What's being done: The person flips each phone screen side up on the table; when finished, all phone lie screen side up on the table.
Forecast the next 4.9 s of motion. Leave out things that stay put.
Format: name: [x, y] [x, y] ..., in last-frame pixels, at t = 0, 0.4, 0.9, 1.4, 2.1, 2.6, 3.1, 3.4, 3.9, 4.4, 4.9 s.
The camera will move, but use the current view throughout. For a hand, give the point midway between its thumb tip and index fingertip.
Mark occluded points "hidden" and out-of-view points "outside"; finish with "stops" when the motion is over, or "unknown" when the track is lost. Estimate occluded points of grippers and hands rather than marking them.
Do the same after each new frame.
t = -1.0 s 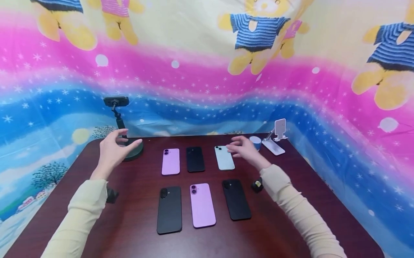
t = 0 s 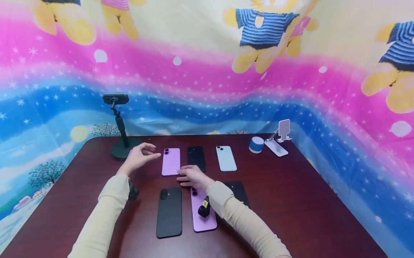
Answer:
left hand: [154, 150] [157, 154] [163, 153] [164, 152] [161, 148] [159, 146] [159, 144] [158, 141] [159, 143] [161, 150] [161, 149]

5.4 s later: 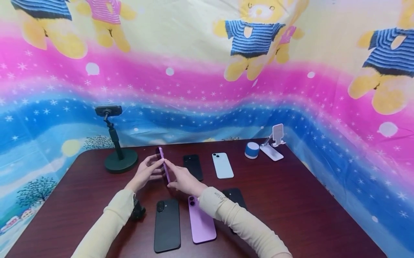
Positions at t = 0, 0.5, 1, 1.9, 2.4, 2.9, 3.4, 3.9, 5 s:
pink phone: [164, 166] [162, 166] [163, 168] [166, 174] stops
left hand: [157, 157] [153, 157] [152, 164] [152, 172] stops
right hand: [163, 172] [164, 171] [168, 171] [171, 178] stops

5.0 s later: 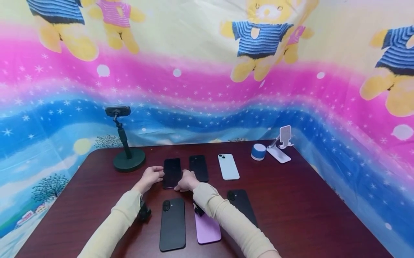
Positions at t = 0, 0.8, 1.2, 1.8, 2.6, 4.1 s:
left hand: [160, 170] [164, 163] [177, 163] [189, 160] [188, 159] [188, 156]
right hand: [176, 179] [176, 181] [184, 176] [203, 176] [202, 178] [199, 178]

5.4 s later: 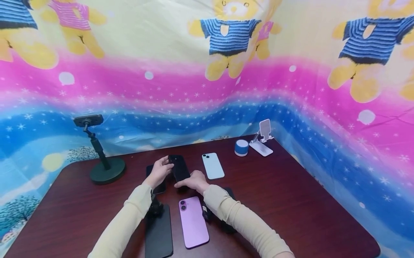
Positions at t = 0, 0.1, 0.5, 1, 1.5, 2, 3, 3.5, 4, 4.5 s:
left hand: [167, 161] [167, 161] [169, 158] [170, 160] [175, 161] [174, 161] [170, 167] [169, 169] stops
right hand: [179, 183] [179, 183] [181, 181] [180, 182] [180, 178] [178, 175] [185, 174] [188, 176] stops

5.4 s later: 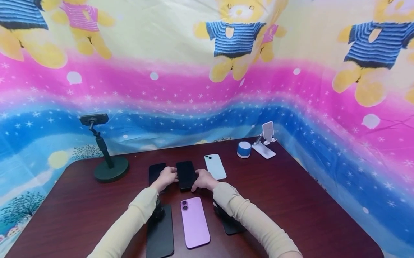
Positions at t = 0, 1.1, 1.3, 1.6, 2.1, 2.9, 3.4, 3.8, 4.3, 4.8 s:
left hand: [175, 170] [173, 173] [173, 172] [174, 172] [183, 166] [198, 163] [202, 164] [204, 166] [202, 164] [199, 160]
right hand: [190, 180] [191, 180] [190, 179] [193, 178] [204, 176] [215, 175] stops

